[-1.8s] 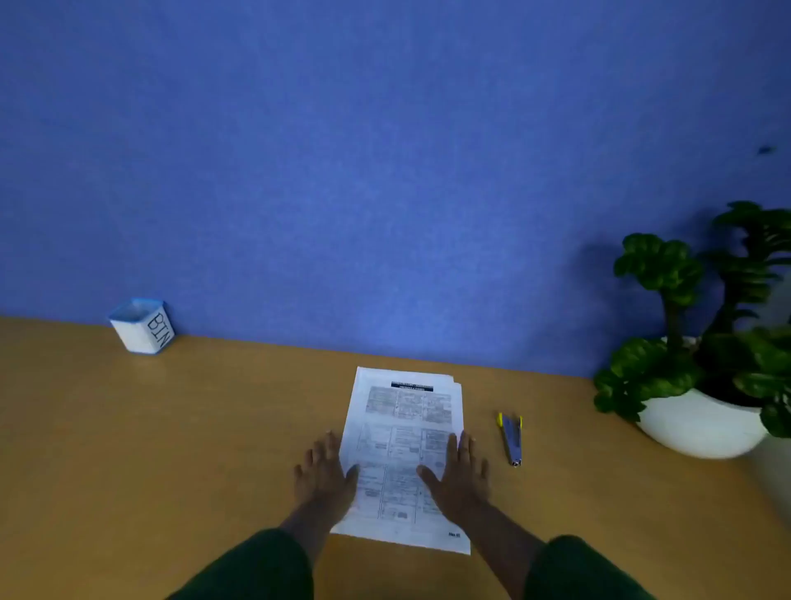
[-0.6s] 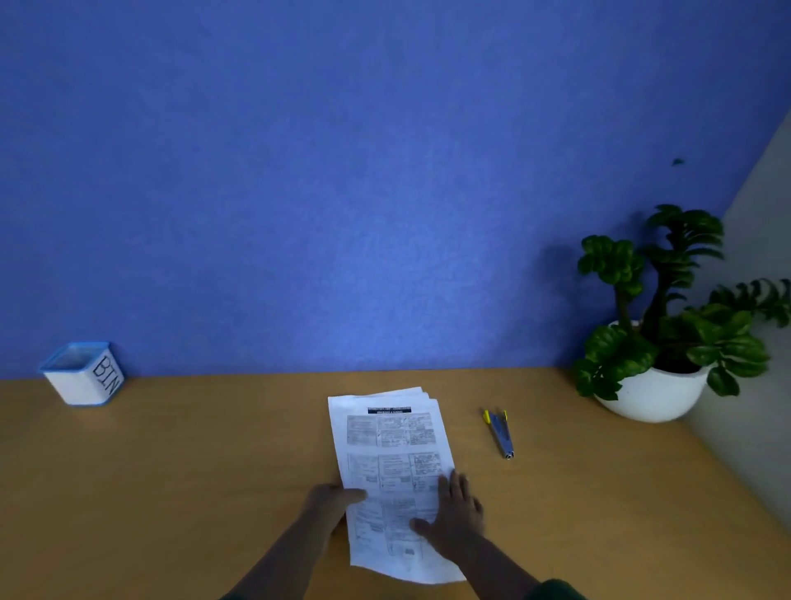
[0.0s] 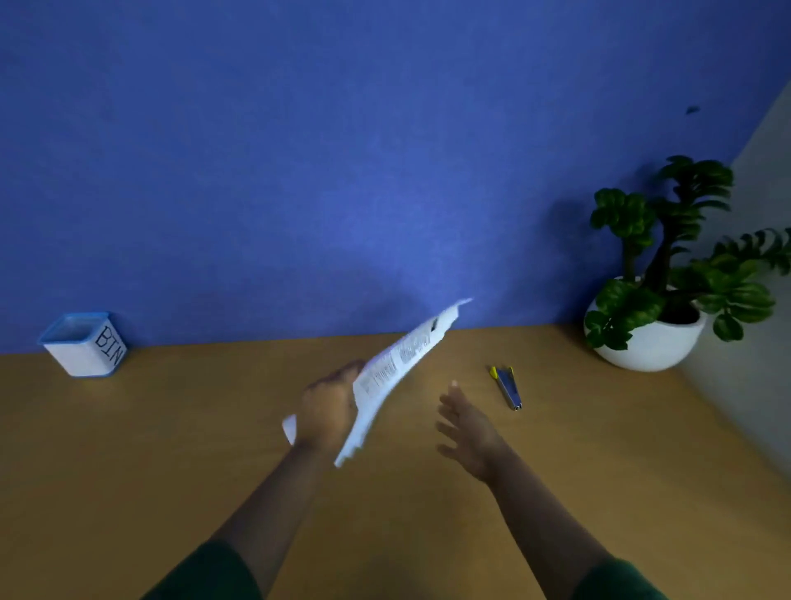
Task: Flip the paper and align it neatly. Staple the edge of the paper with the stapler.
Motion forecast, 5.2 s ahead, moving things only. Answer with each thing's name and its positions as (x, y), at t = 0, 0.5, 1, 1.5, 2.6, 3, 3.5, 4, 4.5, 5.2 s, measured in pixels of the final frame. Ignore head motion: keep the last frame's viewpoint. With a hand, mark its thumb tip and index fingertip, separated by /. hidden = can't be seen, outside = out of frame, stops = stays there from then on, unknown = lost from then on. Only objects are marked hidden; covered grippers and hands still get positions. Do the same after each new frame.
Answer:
stack of printed white paper sheets: (377, 377) (361, 451) (356, 439) (357, 436) (378, 441) stops
small metal stapler with yellow ends: (508, 386) (508, 386) (508, 386) (504, 384) (431, 501) (439, 532) (435, 534) (453, 514) (430, 531) (457, 510)
left hand: (344, 389)/(360, 357) (319, 501)/(352, 469) (423, 496)/(405, 450) (419, 498)/(402, 448) (415, 545)/(407, 477) (419, 553)/(402, 479) stops
right hand: (450, 383)/(433, 395) (445, 488)/(447, 476) (449, 454)/(468, 440) (506, 401)/(517, 399) (437, 515)/(427, 508) (440, 536)/(437, 527) (432, 539)/(432, 532) (441, 522)/(447, 512) (425, 538)/(428, 525) (447, 515)/(452, 510)

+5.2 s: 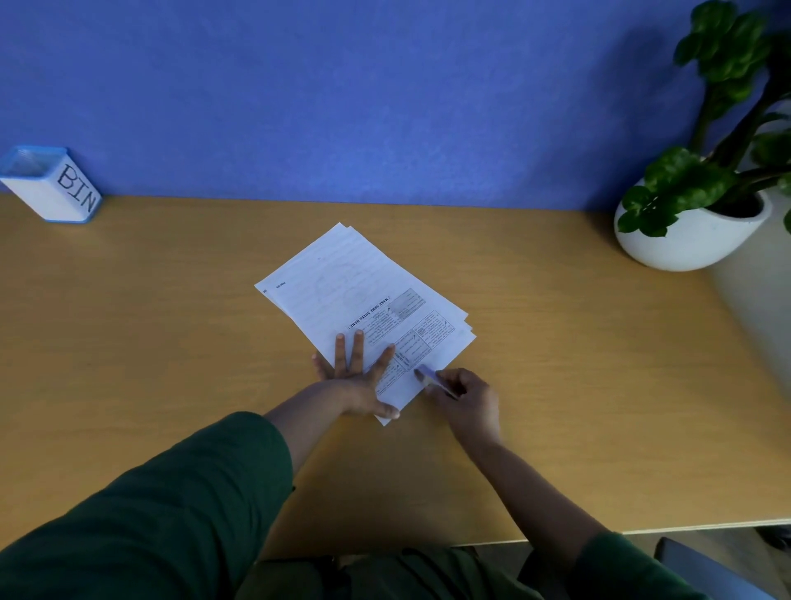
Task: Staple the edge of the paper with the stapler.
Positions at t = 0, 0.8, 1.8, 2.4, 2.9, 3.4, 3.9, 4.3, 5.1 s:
stack of printed white paper sheets: (365, 314) (365, 314) (365, 314) (349, 311) (350, 311) (357, 318) (349, 317) (375, 317) (376, 338)
small metal stapler with yellow ends: (438, 382) (414, 401) (421, 405) (447, 392) (442, 386) (446, 338) (476, 329) (485, 329) (469, 312)
left hand: (399, 416)/(388, 344) (399, 414)/(389, 344) (399, 417)/(388, 345) (428, 390)/(373, 336) (312, 322)/(241, 287) (282, 326)/(260, 327) (330, 386)/(322, 388) (419, 414)/(401, 469) (453, 331)/(449, 280)
right hand: (427, 385)/(434, 382) (406, 403)/(413, 395) (414, 407)/(420, 400) (444, 391)/(448, 386) (444, 384)/(447, 382) (443, 336)/(450, 336) (475, 332)/(476, 332) (484, 331)/(487, 331) (467, 316)/(474, 308)

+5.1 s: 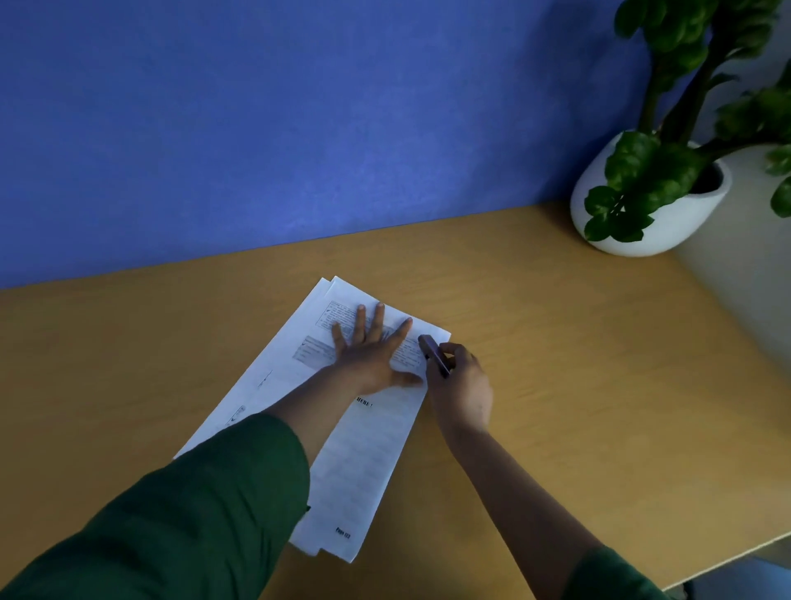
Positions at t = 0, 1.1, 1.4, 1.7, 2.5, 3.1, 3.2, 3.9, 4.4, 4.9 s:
left hand: (422, 378)/(406, 316) (423, 398)/(410, 317) stops

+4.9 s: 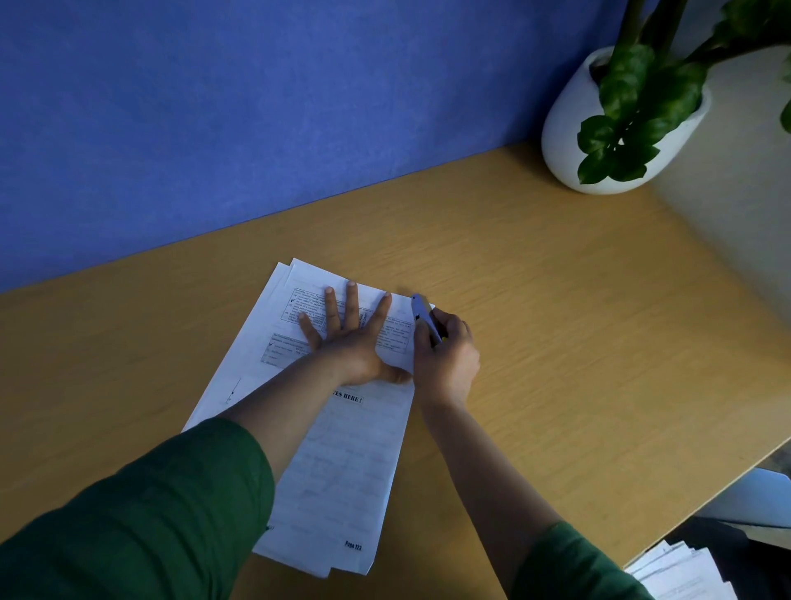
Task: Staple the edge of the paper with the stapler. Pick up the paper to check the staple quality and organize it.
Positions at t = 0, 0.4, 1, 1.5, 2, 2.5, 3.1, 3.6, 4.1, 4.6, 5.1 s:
stack of printed white paper sheets: (324, 411) (324, 411) (324, 411) (287, 422) (279, 421) (281, 431) (350, 485) (368, 485) (380, 474) (394, 484) (397, 484)
small metal stapler with yellow ends: (428, 319) (415, 326) (466, 329) (499, 332) (491, 333) (482, 371) (477, 370) (510, 369) (513, 351) (467, 373) (467, 373)
left hand: (414, 381)/(386, 294) (412, 379)/(387, 292) (414, 391)/(385, 292) (405, 419)/(388, 315) (404, 390)/(376, 317) (382, 361)/(386, 332) (408, 390)/(422, 359) (414, 402)/(438, 375) (434, 352)/(431, 340) (430, 353)/(460, 344) (431, 357)/(460, 365)
right hand: (425, 324)/(432, 315) (412, 328)/(419, 321) (463, 330)/(470, 321) (497, 338)/(506, 321) (490, 346)/(502, 343) (471, 371)/(488, 398) (468, 380)/(470, 378) (477, 390)/(488, 373) (494, 354)/(501, 358) (456, 382)/(464, 393) (449, 375)/(460, 396)

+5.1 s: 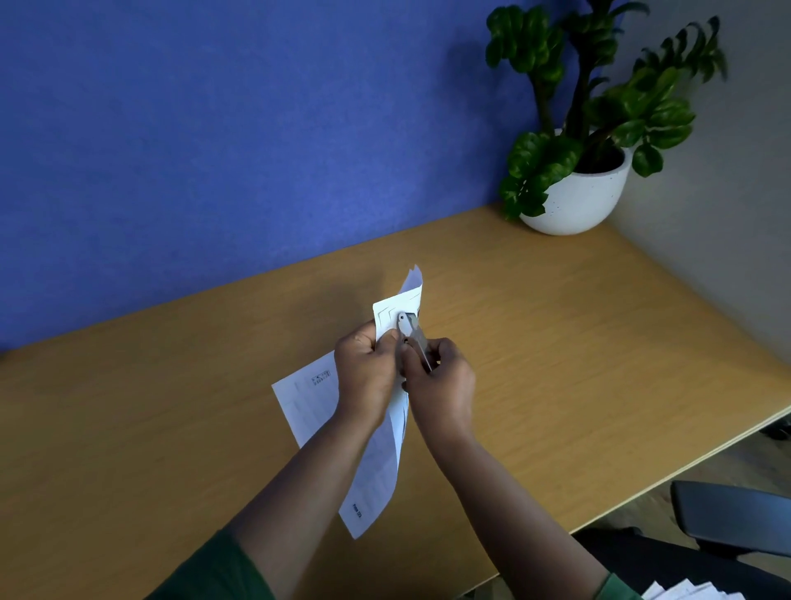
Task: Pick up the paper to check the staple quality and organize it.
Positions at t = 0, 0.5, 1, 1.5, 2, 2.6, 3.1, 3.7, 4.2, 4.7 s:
stack of printed white paper sheets: (365, 414) (374, 402) (378, 399) (373, 395) (372, 389) (353, 384) (363, 385) (370, 375) (374, 381) (374, 381)
small metal stapler with yellow ends: (415, 341) (414, 352) (421, 348) (415, 340) (405, 343) (441, 320) (437, 326) (435, 332) (439, 336) (439, 337)
left hand: (392, 332)/(407, 332) (395, 333)/(409, 329) (397, 333)/(411, 321) (387, 328)/(403, 317) (389, 324)/(404, 323) (377, 345)/(392, 335) (386, 333)/(388, 330) (398, 328)/(387, 334) (402, 336)/(389, 344) (402, 338)/(395, 346)
right hand: (403, 342)/(412, 358) (401, 352)/(404, 365) (408, 350)/(414, 360) (401, 338)/(411, 352) (394, 342)/(395, 351) (439, 332)/(441, 325) (441, 332)/(435, 328) (434, 345)/(432, 336) (436, 349)/(437, 351) (436, 351)/(436, 355)

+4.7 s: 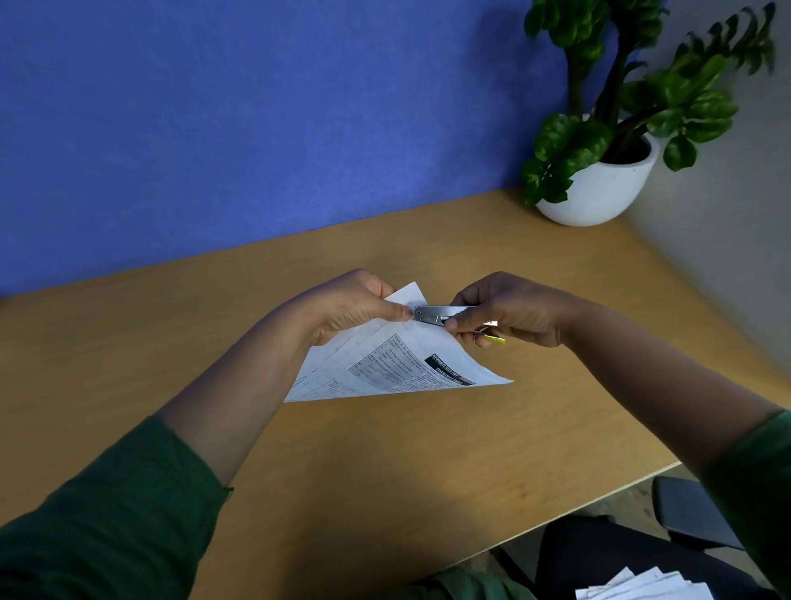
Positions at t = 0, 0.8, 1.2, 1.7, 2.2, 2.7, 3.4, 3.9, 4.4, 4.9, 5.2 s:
stack of printed white paper sheets: (379, 358) (374, 368) (378, 377) (367, 375) (347, 372) (337, 363) (334, 364) (267, 331) (328, 346) (311, 283) (333, 224)
small metal stapler with yellow ends: (451, 318) (483, 328) (481, 333) (481, 340) (481, 353) (481, 353) (481, 353) (481, 353) (481, 353) (481, 353) hidden
left hand: (411, 316)/(403, 324) (396, 320)/(389, 324) (396, 325)/(387, 328) (383, 320)/(381, 329) (356, 312)/(359, 317) (343, 311)/(351, 311) (348, 313)/(357, 309) (333, 298)/(338, 298) (331, 284)/(336, 283) (335, 216)/(334, 215) (253, 107)/(245, 102)
right hand: (446, 332)/(444, 336) (477, 331)/(484, 347) (476, 335)/(490, 335) (451, 301)/(453, 297) (369, 311)/(373, 314) (359, 307)/(362, 314) (356, 303)/(361, 306) (355, 297)/(351, 313) (359, 276)/(353, 280) (428, 287)/(429, 290) (450, 285)/(444, 280)

